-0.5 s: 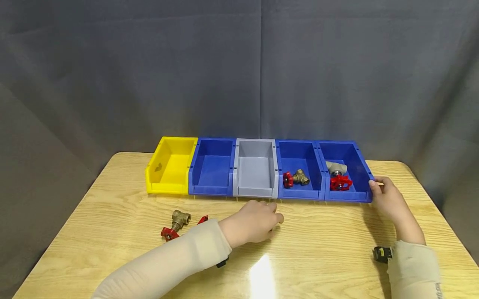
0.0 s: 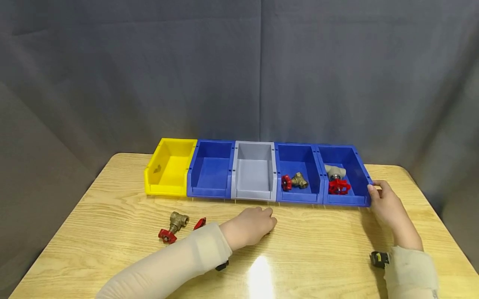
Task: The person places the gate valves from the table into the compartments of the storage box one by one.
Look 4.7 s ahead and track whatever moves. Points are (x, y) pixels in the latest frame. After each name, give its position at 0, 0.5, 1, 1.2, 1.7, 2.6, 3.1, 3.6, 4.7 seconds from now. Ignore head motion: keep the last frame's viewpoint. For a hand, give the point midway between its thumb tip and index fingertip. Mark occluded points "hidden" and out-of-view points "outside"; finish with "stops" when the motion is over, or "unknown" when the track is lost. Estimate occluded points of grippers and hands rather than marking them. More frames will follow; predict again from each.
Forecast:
brass gate valve with red handwheel: hidden (265, 234) (269, 225) (267, 221) (264, 197) (256, 172) (256, 168) (261, 172) hidden
left hand: (266, 224) (267, 229) (270, 224) (269, 218) (267, 194) (262, 170) (261, 166) (264, 171) (260, 174)

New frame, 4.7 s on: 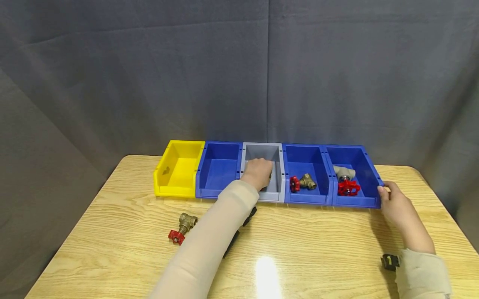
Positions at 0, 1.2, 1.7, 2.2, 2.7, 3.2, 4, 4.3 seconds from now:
left hand: (267, 175) (274, 173) (277, 174) (271, 181) (266, 196) (254, 219) (241, 243) (238, 244)

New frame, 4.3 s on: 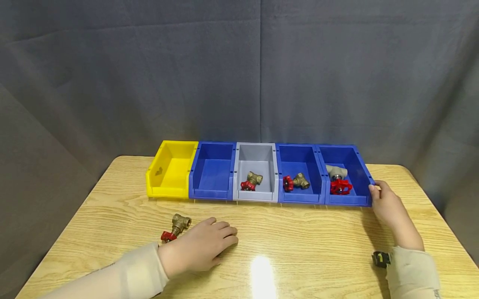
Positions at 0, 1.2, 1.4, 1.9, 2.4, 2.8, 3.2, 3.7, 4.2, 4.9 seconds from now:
black gate valve with red handwheel: hidden (223, 247) (223, 247) (224, 240) (220, 229) (215, 221) (212, 208) (208, 189) (207, 178) (205, 174)
left hand: (232, 244) (231, 249) (232, 249) (233, 242) (229, 229) (226, 222) (223, 209) (218, 192) (216, 182) (216, 175)

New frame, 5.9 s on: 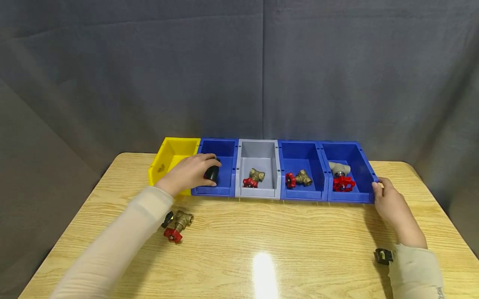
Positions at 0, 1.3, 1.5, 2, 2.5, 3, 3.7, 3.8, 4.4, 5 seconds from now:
black gate valve with red handwheel: (211, 173) (218, 171) (220, 171) (223, 172) (225, 174) (224, 176) (220, 176) stops
left hand: (221, 174) (229, 170) (230, 171) (232, 170) (232, 169) (231, 170) (226, 174) (225, 174) (220, 177) (215, 191)

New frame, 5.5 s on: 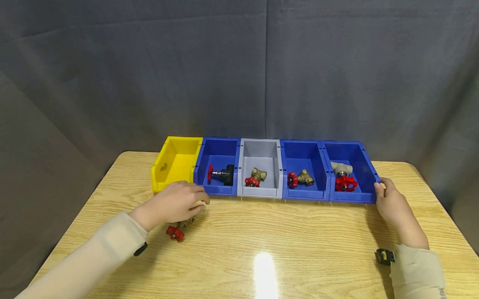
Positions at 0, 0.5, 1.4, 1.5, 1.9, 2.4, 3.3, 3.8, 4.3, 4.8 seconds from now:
brass gate valve with red handwheel: (180, 227) (180, 227) (182, 225) (182, 225) (182, 225) (182, 225) (180, 220) (177, 222) (178, 216) (178, 206)
left hand: (210, 203) (203, 211) (196, 217) (196, 217) (196, 217) (196, 218) (194, 213) (193, 214) (194, 207) (194, 198)

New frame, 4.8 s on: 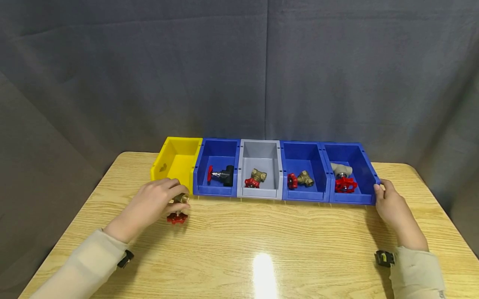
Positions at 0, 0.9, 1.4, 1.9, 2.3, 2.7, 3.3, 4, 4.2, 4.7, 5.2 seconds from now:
brass gate valve with red handwheel: (178, 208) (183, 188) (183, 179) (179, 172) stops
left hand: (194, 199) (197, 182) (195, 175) (192, 168) (193, 165) (193, 165) (194, 165) (191, 165) (190, 167) (191, 166) (189, 162)

